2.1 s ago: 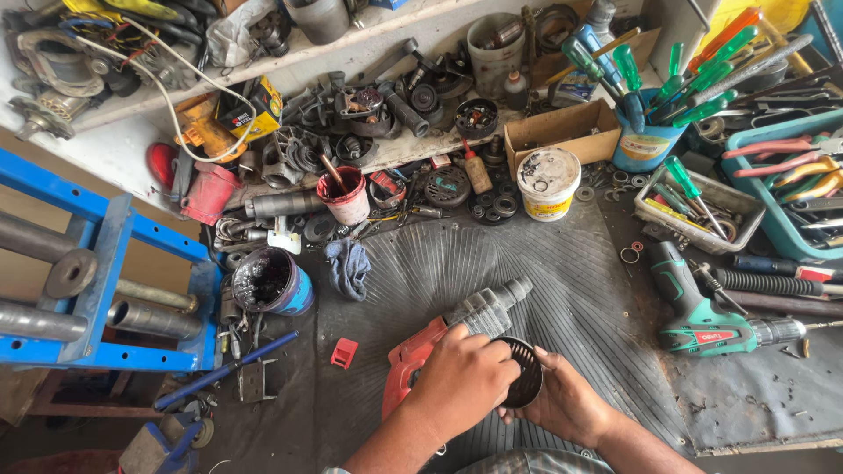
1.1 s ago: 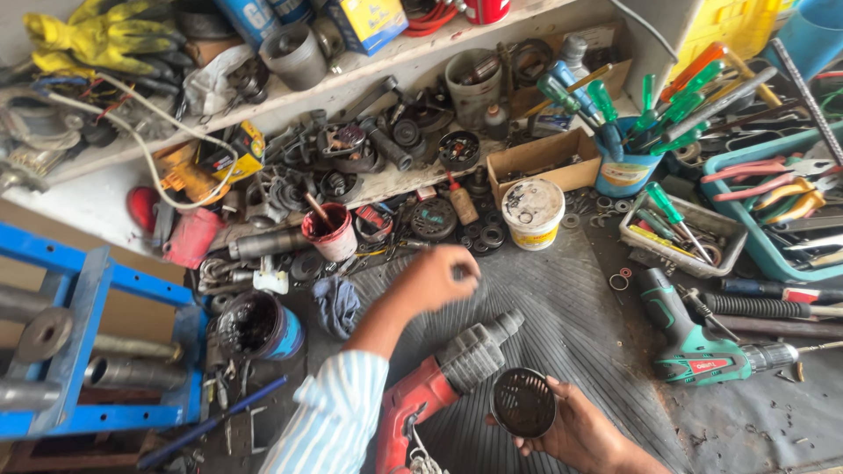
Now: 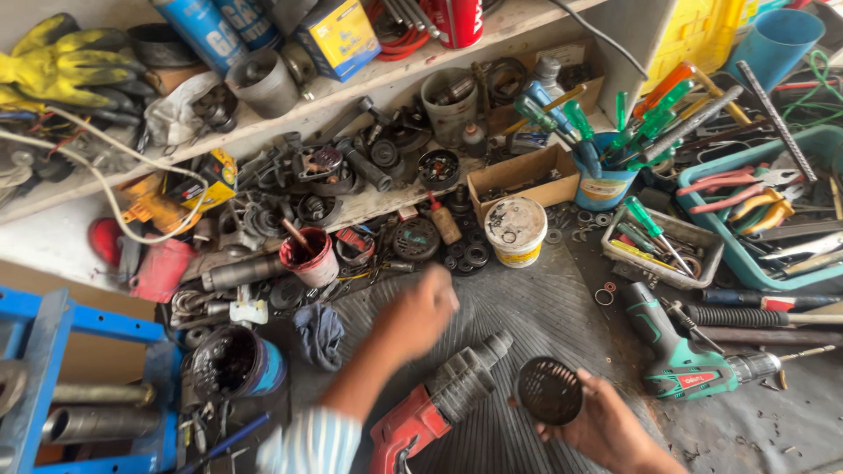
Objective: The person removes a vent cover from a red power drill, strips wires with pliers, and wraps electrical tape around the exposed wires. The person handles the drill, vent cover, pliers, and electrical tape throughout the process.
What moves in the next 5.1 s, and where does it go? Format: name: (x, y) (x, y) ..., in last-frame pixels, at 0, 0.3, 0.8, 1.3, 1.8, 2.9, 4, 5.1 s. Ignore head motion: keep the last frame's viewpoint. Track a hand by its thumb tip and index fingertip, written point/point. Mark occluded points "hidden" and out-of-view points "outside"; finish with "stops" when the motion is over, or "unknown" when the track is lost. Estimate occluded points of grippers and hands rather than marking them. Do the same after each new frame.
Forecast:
red power drill: (432, 406) (446, 406) (405, 461) (405, 461) (405, 461) (405, 461) (420, 434) (449, 445)
round black vent cover: (549, 390) (566, 369) (547, 380) (541, 381) (508, 403) (445, 391) (439, 317) (439, 317)
blue-grey rag: (319, 334) (319, 334) (313, 326) (416, 401) (517, 450) (438, 438) (316, 375) (316, 375)
left hand: (451, 297)/(442, 280) (456, 443)/(435, 370) (335, 375)/(309, 340) (397, 473)/(387, 421) outside/(490, 463) (346, 443)/(375, 412) outside outside
right hand: (582, 373)/(529, 381) (594, 362)/(541, 372) (561, 397)/(500, 408) (558, 399)/(500, 415) (504, 455)/(467, 418) outside/(399, 447) outside/(435, 422) outside

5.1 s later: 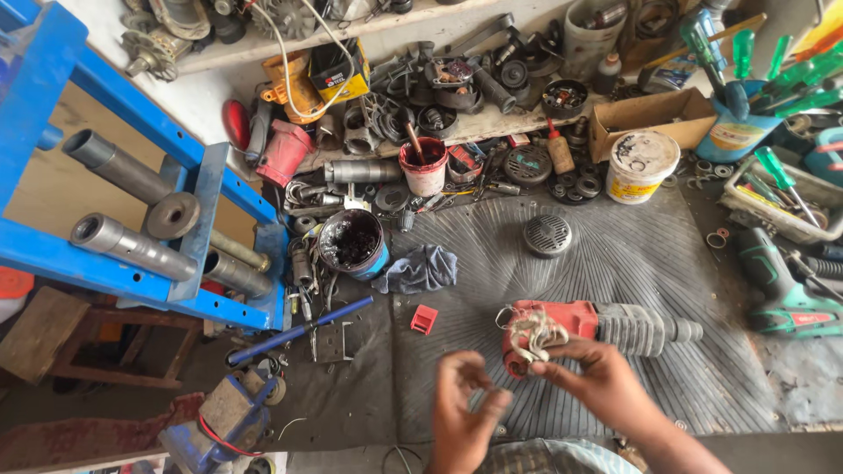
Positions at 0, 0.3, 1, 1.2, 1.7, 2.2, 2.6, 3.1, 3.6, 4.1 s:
red power drill: (582, 323) (583, 326) (591, 325) (591, 325) (591, 325) (591, 325) (591, 325) (591, 325) (619, 334) (621, 343)
tangled white cord: (532, 334) (548, 363) (607, 374) (550, 377) (545, 360) (557, 359) (519, 328) (516, 310) (512, 320) (535, 313)
yellow-handled pliers: hidden hidden hidden hidden hidden outside outside outside outside (709, 315)
left hand: (508, 389)/(482, 356) (560, 398)/(542, 366) (591, 397)/(586, 382) (559, 392)/(547, 372) (548, 377)/(550, 371) (538, 382)/(528, 372) (581, 292)/(572, 283) (580, 293)/(571, 280) (557, 341)/(536, 328) (581, 364)/(580, 335)
right hand: (539, 372)/(535, 359) (560, 365)/(549, 367) (615, 377)/(597, 347) (609, 391)/(595, 347) (584, 393)/(566, 381) (619, 347)/(607, 344) (806, 216)/(812, 206) outside outside (717, 335)/(709, 319)

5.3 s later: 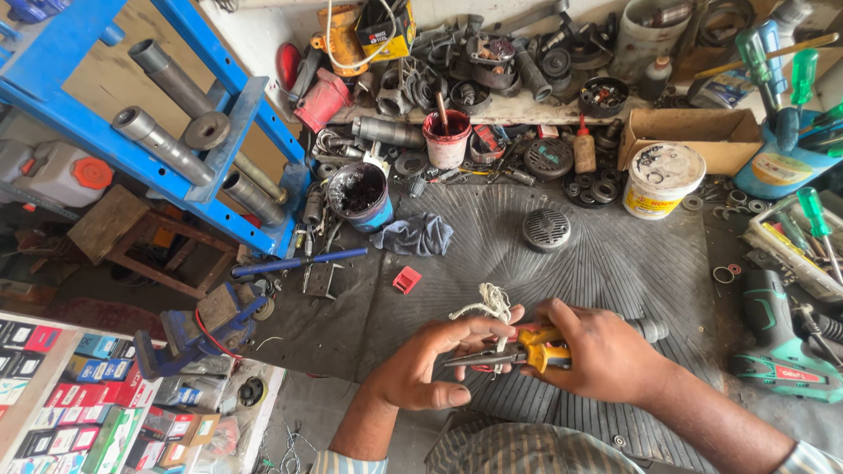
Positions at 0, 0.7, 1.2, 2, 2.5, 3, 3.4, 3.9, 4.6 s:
red power drill: (639, 332) (639, 332) (639, 332) (545, 322) (533, 310) (531, 303) (550, 300) (577, 305) (570, 300)
tangled white cord: (490, 303) (377, 274) (384, 350) stops
yellow-handled pliers: (529, 352) (575, 282) (529, 281) (530, 291) stops
left hand: (460, 391)/(504, 328) (405, 316)/(379, 280) (350, 335)/(344, 325) (471, 345)/(465, 319) (460, 345)/(461, 333) (463, 340)/(457, 338) (473, 335)/(476, 328) (491, 346)/(476, 344) (488, 355)/(475, 372)
right hand: (534, 373)/(542, 325) (563, 314)/(576, 276) (541, 308)/(533, 285) (510, 346)/(502, 341) (489, 343)/(486, 328) (483, 345)/(477, 322) (494, 342)/(490, 327) (501, 339)/(485, 335) (490, 354)/(468, 339)

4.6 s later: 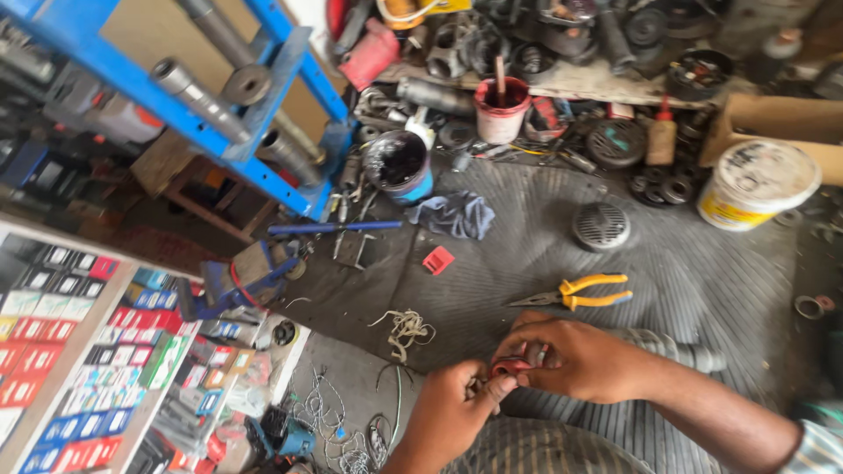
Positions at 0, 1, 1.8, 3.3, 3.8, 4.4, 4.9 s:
red power drill: (619, 341) (593, 328) (552, 342) (597, 354) (586, 380) stops
red and black wires: hidden hidden (482, 351) (438, 275) (395, 393) (496, 409) (547, 438)
left hand: (512, 381)/(496, 393) (497, 350)/(494, 368) (477, 362)/(479, 329) (406, 225)/(417, 223) (352, 412)/(373, 411) (469, 399)/(478, 388) (560, 423)/(536, 421)
right hand: (515, 386)/(492, 361) (502, 356)/(484, 335) (522, 355)/(512, 346) (499, 364)/(526, 325) (495, 410)/(524, 347) (490, 461)/(480, 435) (558, 460)/(546, 458)

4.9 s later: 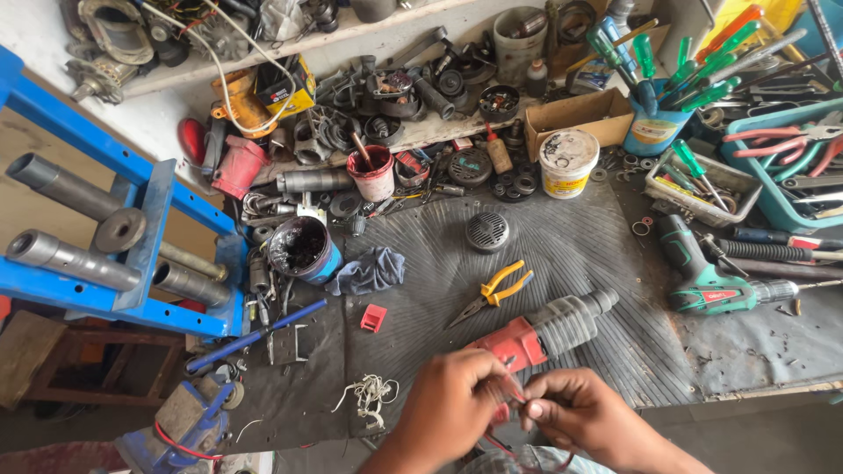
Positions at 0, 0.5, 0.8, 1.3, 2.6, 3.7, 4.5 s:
red power drill: (527, 340) (524, 329) (514, 313) (507, 343) stops
yellow-handled pliers: (490, 294) (490, 294) (475, 293) (368, 348) (425, 359) (451, 365) (407, 347)
red and black wires: (514, 399) (515, 437) (507, 374) (496, 280) (466, 369) (508, 460) (504, 443)
left hand: (510, 372)/(495, 384) (471, 309)/(457, 302) (444, 289)/(441, 289) (318, 308)/(333, 311) (444, 382)/(436, 337) (454, 388)/(455, 367) (416, 344)/(411, 341)
right hand: (528, 410)/(520, 416) (513, 364)/(511, 353) (495, 339)/(497, 331) (503, 289)/(489, 285) (476, 373)/(476, 361) (439, 398)/(458, 367) (478, 420)/(505, 416)

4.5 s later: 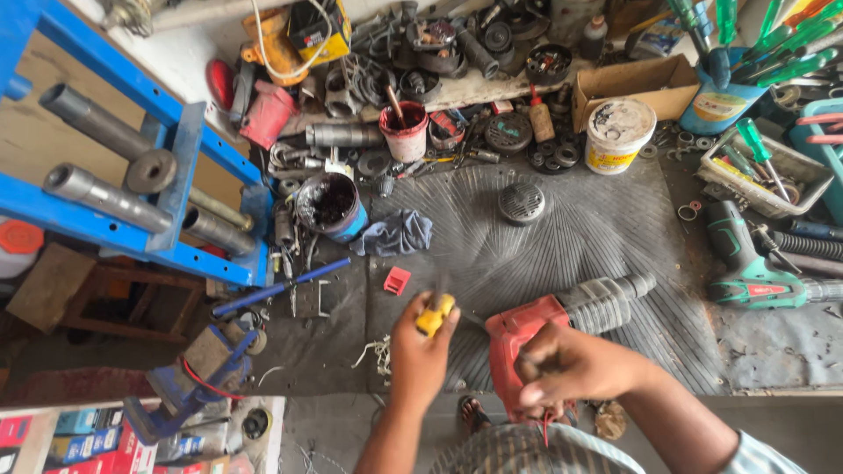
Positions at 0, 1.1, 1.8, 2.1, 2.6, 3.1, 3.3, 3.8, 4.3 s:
yellow-handled pliers: (433, 313) (458, 356) (463, 378) (462, 373) (453, 378) (458, 360) (458, 354) (454, 373) (456, 411)
red and black wires: (543, 421) (524, 420) (525, 432) (527, 436) (565, 376) (560, 358) (564, 358) (561, 353) (558, 380)
left hand: (454, 314)/(449, 310) (470, 365)/(471, 354) (477, 384)/(472, 366) (468, 384)/(462, 359) (446, 361)/(444, 345) (456, 339)/(455, 319) (459, 337)/(457, 317) (473, 397)/(471, 373) (478, 405)/(465, 390)
right hand: (519, 397)/(546, 395) (468, 361)/(495, 359) (483, 371)/(501, 377) (475, 383)/(505, 385) (492, 404)/(483, 389) (495, 381)/(485, 377) (494, 374)/(485, 373) (470, 424)/(492, 381) (474, 407)/(511, 405)

